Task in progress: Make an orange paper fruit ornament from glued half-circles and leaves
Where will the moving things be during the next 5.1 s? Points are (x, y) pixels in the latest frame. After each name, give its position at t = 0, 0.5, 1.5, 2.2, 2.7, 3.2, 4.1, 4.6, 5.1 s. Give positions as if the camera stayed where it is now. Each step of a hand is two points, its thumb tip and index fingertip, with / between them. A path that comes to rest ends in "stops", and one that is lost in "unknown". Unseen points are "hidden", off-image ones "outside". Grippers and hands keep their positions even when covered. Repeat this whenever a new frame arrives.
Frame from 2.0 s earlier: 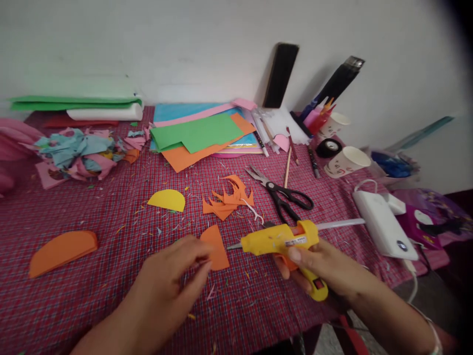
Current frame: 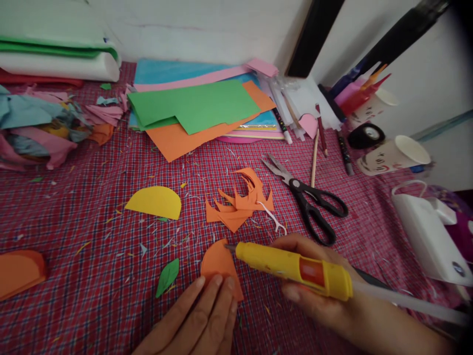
yellow hot glue gun: (297, 269) (296, 266) (297, 267) (300, 268) (306, 275) (390, 229) (371, 233) stops
green paper leaf: (168, 277) (168, 277) (168, 277) (168, 277) (168, 277) (168, 277) (221, 301) (232, 336) outside
left hand: (221, 337)/(234, 302) (222, 336)/(234, 301) (222, 335)/(234, 302) (222, 338)/(233, 303) (227, 345)/(232, 310) (142, 288)/(155, 274) (213, 310)/(223, 271) (200, 328)/(242, 317) outside
right hand: (278, 285)/(267, 256) (276, 279)/(267, 256) (278, 284)/(268, 260) (283, 289)/(271, 253) (299, 311)/(274, 258) (375, 235)/(392, 188) (344, 350)/(332, 330) (243, 333)/outside unknown

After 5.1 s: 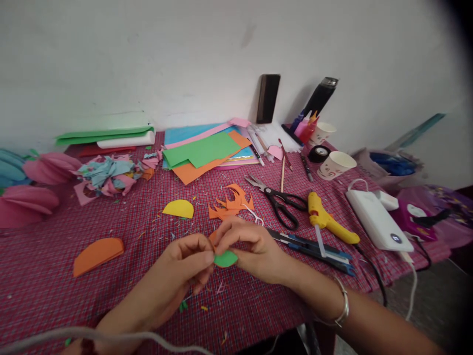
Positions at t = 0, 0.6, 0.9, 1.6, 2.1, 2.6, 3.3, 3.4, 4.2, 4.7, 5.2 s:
green paper leaf: (225, 259) (225, 254) (220, 254) (221, 247) stops
dark red pencil: (285, 154) (285, 154) (285, 154) (285, 154) (283, 150) (251, 214) (245, 224) (245, 224) (250, 218) (253, 215) (251, 219)
left hand: (217, 253)/(206, 265) (197, 260)/(200, 264) (213, 276)/(215, 269) (212, 273)/(221, 262) (210, 275)/(220, 264) (216, 279)/(222, 261) (216, 279)/(222, 261) (216, 278)/(224, 261) (213, 281)/(224, 268) stops
right hand: (221, 253)/(219, 253) (228, 242)/(228, 250) (224, 245)/(220, 251) (264, 179)/(263, 185) (287, 163)/(290, 163) (226, 233)/(226, 236) (226, 246)/(225, 248) (226, 246)/(225, 248) (227, 235)/(225, 238) (229, 231)/(229, 235) (227, 236)/(226, 242)

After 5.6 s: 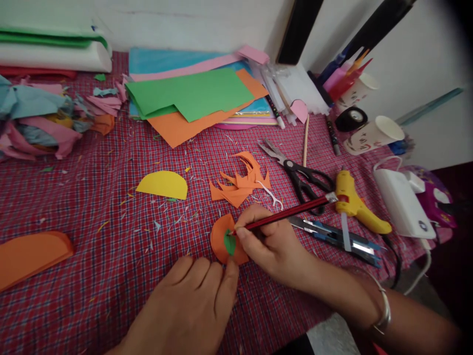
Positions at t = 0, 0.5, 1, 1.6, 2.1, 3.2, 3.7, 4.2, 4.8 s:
dark red pencil: (286, 213) (286, 210) (283, 213) (300, 219) (296, 220) (287, 224) outside (342, 149) (326, 146)
left hand: (219, 284)/(235, 265) (219, 286)/(235, 265) (221, 287)/(234, 264) (219, 286)/(235, 265) (218, 286)/(235, 262) (218, 293)/(235, 269) (221, 287)/(230, 267) (218, 281)/(226, 267) (215, 296)/(233, 269)
right hand: (240, 231)/(240, 240) (242, 233)/(242, 240) (242, 237)/(242, 245) (249, 235)/(251, 243) (247, 240)/(247, 249) (243, 248)/(239, 255) (342, 203)/(337, 201) (353, 134)/(334, 136) (238, 237)/(228, 232)

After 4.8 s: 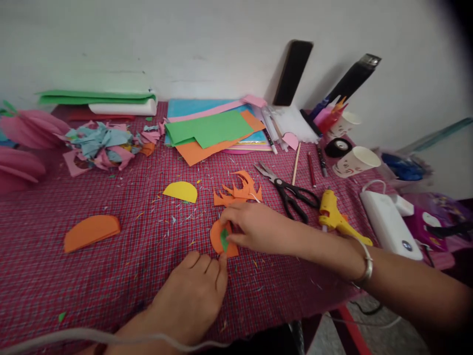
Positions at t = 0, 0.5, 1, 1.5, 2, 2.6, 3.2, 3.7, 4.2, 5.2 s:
green paper leaf: (224, 240) (223, 240) (224, 242) (223, 249) (224, 232) (226, 212) stops
left hand: (210, 277)/(226, 261) (215, 277)/(227, 265) (203, 248)/(206, 254) (217, 248)/(213, 263) (220, 238)/(220, 253) (233, 273)/(237, 259) (232, 262)/(233, 248) (231, 259)/(233, 246) (230, 259)/(234, 243) (229, 263)/(233, 246)
right hand: (231, 234)/(224, 229) (227, 235)/(222, 238) (227, 229)/(223, 234) (226, 233)/(225, 240) (223, 228)/(233, 231) (226, 208)/(226, 215) (227, 205)/(226, 209) stops

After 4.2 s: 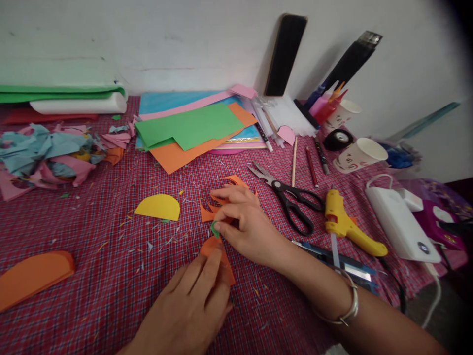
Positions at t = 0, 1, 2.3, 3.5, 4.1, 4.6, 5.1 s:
left hand: (223, 293)/(228, 268) (223, 296)/(227, 271) (228, 289)/(228, 270) (212, 307)/(229, 287) (208, 304)/(227, 280) (212, 287)/(229, 287) (219, 298)/(208, 294)
right hand: (217, 223)/(215, 231) (217, 222)/(215, 229) (218, 222)/(215, 229) (225, 230)/(216, 240) (217, 233)/(219, 240) (240, 214)/(239, 237) (252, 280)/(247, 292)

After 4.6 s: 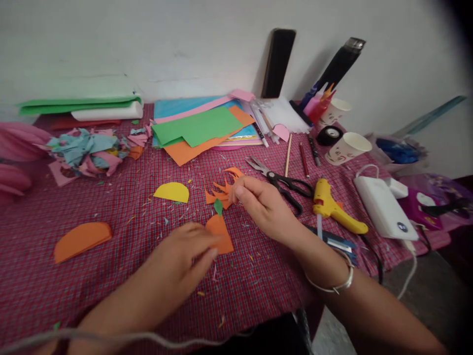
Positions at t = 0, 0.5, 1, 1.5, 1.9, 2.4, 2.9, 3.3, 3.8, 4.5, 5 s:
small orange paper half-circle: (220, 235) (220, 235) (223, 224) (223, 246) (237, 253) (247, 302) (220, 269) (218, 265) (231, 291) (230, 308) (227, 305)
green paper leaf: (219, 207) (219, 207) (215, 208) (226, 227) (238, 248) (262, 289) (222, 254) (223, 255) (247, 259) (272, 260) (265, 262)
left hand: (215, 246)/(228, 249) (221, 255)/(212, 255) (228, 248)/(230, 239) (205, 285)/(216, 264) (225, 324)/(235, 313) (220, 278)/(228, 283) (235, 279)/(226, 252) (222, 264)/(228, 252) (238, 301)/(239, 300) (248, 308)/(235, 304) (253, 309)/(244, 295)
right hand: (235, 189)/(235, 206) (246, 243)/(242, 251) (247, 240)/(242, 248) (239, 259)/(234, 259) (243, 258)/(239, 265) (254, 296)/(256, 303) (256, 247)/(247, 240) (246, 276)/(238, 282) (255, 268)/(253, 279) (282, 294)/(282, 272) (271, 289)/(274, 276)

